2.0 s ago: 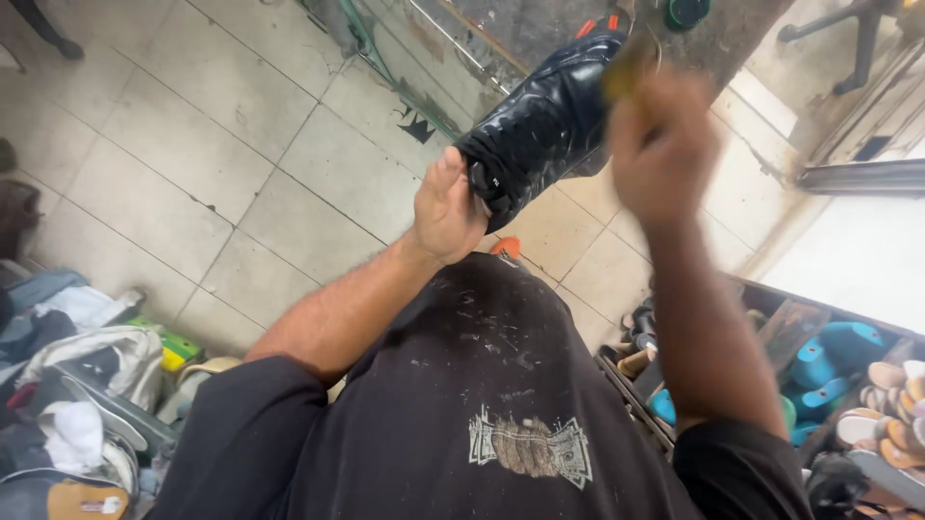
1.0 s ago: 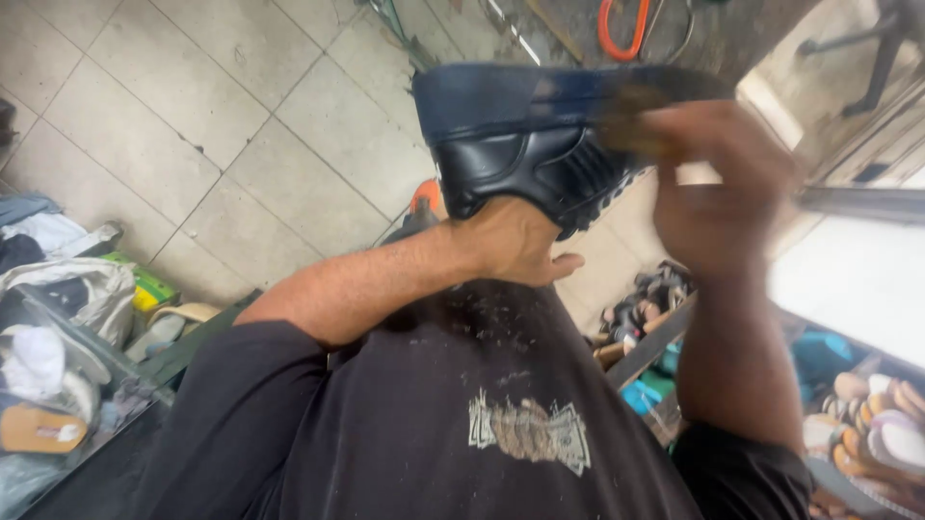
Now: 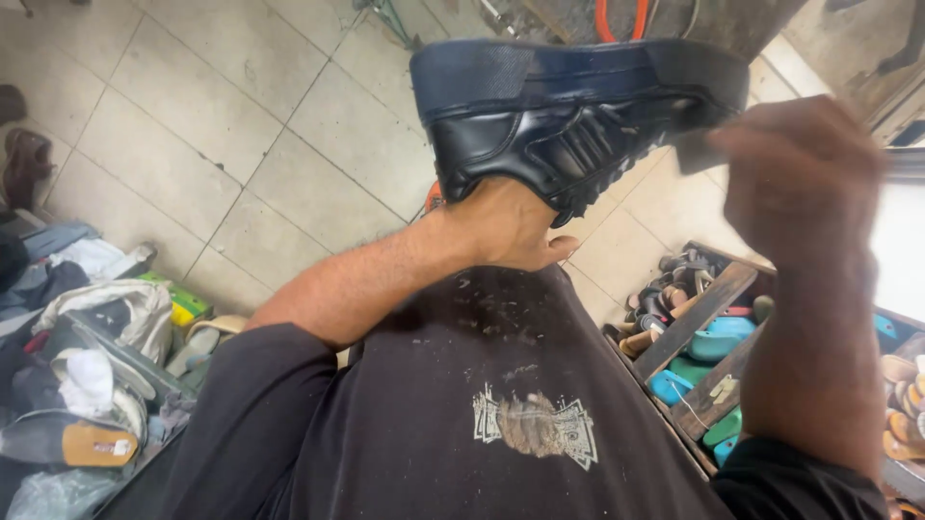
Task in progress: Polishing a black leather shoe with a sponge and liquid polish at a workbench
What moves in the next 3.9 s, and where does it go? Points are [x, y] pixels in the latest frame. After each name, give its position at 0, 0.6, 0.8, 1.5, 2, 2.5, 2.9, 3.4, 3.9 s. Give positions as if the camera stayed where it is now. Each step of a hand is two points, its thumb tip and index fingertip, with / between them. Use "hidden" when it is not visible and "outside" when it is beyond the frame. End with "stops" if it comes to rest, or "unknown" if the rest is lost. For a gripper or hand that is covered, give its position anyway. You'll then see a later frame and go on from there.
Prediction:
black leather sneaker: [571, 116] [539, 104] [566, 92] [532, 69] [496, 51] [473, 15] outside outside outside
yellow-handled polishing brush: [705, 147] [573, 64] [834, 62] [774, 73] outside [524, 150] outside outside outside
left hand: [574, 239]/[563, 189] [571, 238]/[553, 185] [573, 231]/[548, 188] [459, 179]/[479, 100] [355, 94]/[422, 71] [352, 30]/outside [477, 11]/outside [433, 44]/[430, 54] [457, 70]/[442, 89]
right hand: [752, 128]/[704, 150] [629, 59]/[594, 62] [846, 61]/[831, 61] [782, 82]/[789, 54] [655, 2]/outside [548, 131]/[541, 161] outside outside [580, 2]/outside

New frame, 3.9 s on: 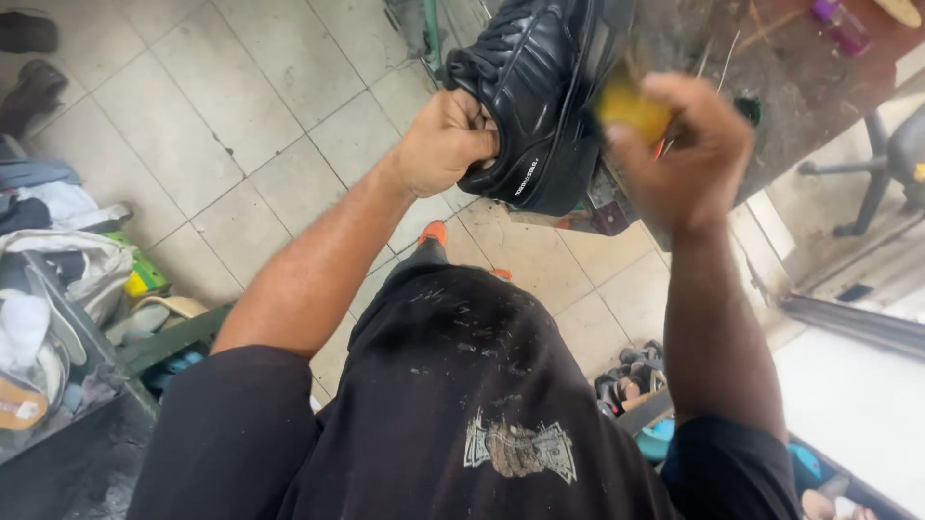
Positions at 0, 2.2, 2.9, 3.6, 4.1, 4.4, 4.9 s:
black leather sneaker: [546, 94] [380, 344] [299, 366] [337, 353] [354, 346] [413, 337] [400, 349]
yellow-handled polishing brush: [630, 101] hidden [392, 333] [389, 366] [445, 457] [408, 321] [441, 444]
left hand: [504, 151]/[488, 163] [378, 393]/[385, 376] [304, 386]/[317, 375] [364, 399]/[356, 387] [375, 386]/[369, 377] [415, 402]/[409, 392] [413, 410]/[422, 397]

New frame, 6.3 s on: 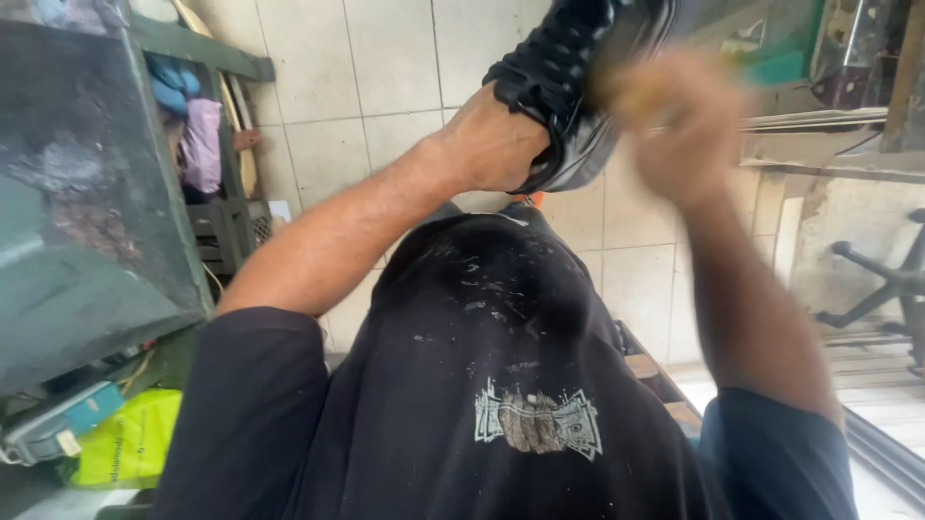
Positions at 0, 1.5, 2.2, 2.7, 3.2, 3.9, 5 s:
black leather sneaker: [578, 79] [577, 164] [587, 103] [581, 100] [569, 138] outside [601, 30]
yellow-handled polishing brush: [624, 84] [594, 139] [704, 103] [657, 137] [635, 132] [636, 81] [678, 92]
left hand: [548, 144]/[564, 112] [545, 130]/[534, 133] [549, 126]/[539, 111] [552, 129]/[537, 98] [535, 115]/[523, 121] [606, 55]/[591, 53] [630, 109]/[588, 124]
right hand: [666, 76]/[666, 79] [639, 122]/[612, 115] [711, 101]/[708, 86] [644, 154]/[664, 141] [645, 137]/[663, 115] [635, 101]/[676, 94] [681, 106]/[684, 113]

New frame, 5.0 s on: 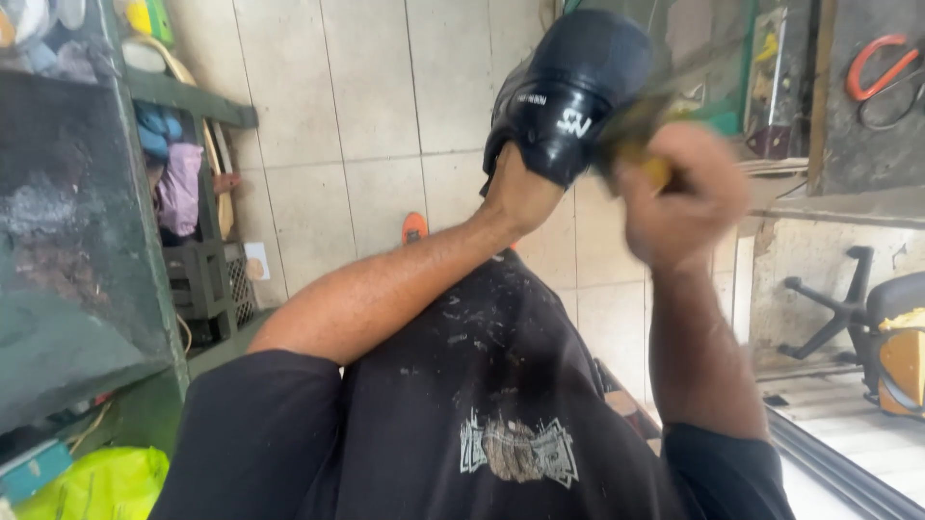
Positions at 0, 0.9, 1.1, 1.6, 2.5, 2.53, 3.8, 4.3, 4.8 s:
black leather sneaker: [571, 94] [547, 112] [529, 106] [535, 102] [575, 127] [580, 127] [573, 108] [562, 86] [566, 96]
yellow-handled polishing brush: [639, 147] [686, 164] [663, 184] [672, 158] [639, 164] [653, 150] [685, 145] [644, 144] [606, 149]
left hand: [599, 159]/[563, 171] [560, 167]/[532, 187] [561, 169]/[533, 186] [591, 170]/[550, 183] [524, 193]/[531, 195] [524, 193]/[531, 196] [560, 133]/[573, 141] [574, 129]/[569, 148] [547, 141]/[541, 145]
right hand: [642, 159]/[645, 165] [678, 183]/[674, 191] [669, 185]/[670, 197] [668, 169]/[676, 176] [643, 164]/[640, 158] [649, 157]/[651, 145] [683, 167]/[707, 157] [615, 168]/[648, 169] [597, 158]/[610, 156]

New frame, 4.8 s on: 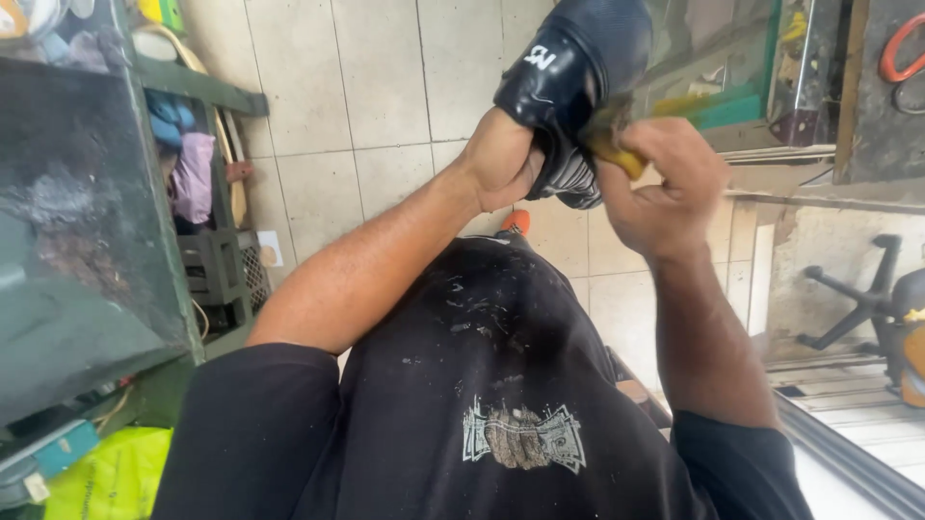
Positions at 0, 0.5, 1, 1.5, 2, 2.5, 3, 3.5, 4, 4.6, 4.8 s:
black leather sneaker: [575, 84] [556, 99] [527, 90] [492, 80] [529, 92] [500, 106] [451, 92] [426, 86] [424, 67] [527, 91] [574, 76]
yellow-handled polishing brush: [616, 139] [664, 138] [641, 109] [573, 191] [719, 67] [629, 68] [520, 78] [527, 92] [510, 168] [644, 91] [592, 204]
left hand: [555, 131]/[549, 135] [532, 139]/[533, 126] [509, 145]/[522, 121] [476, 138]/[500, 105] [506, 161]/[530, 142] [528, 205]/[535, 142] [490, 187]/[506, 138] [444, 176]/[456, 125] [338, 83]/[400, 70] [407, 25]/[523, 49] [451, 1]/[572, 31]
right hand: [607, 148]/[620, 146] [657, 149]/[652, 136] [627, 117]/[645, 96] [595, 180]/[589, 185] [729, 84]/[722, 47] [650, 74]/[656, 55] [546, 95]/[552, 87] [554, 90]/[555, 99] [517, 159]/[512, 163] [629, 137]/[632, 122] [611, 202]/[602, 192]

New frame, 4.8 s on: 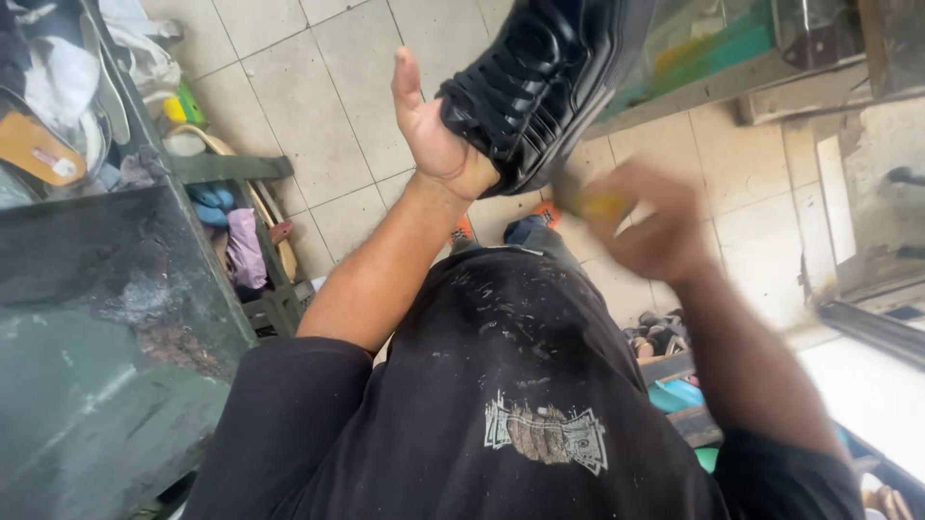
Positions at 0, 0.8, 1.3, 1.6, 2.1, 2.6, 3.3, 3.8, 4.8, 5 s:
black leather sneaker: [538, 84] [647, 4] outside outside outside outside outside outside outside outside
yellow-handled polishing brush: [590, 199] [641, 105] outside outside outside outside outside outside outside outside
left hand: [404, 54]/[523, 45] [514, 11]/outside outside outside [496, 25]/outside [547, 85]/outside outside outside outside outside
right hand: [609, 192]/[595, 186] [663, 89]/[661, 86] outside outside outside outside outside outside unknown

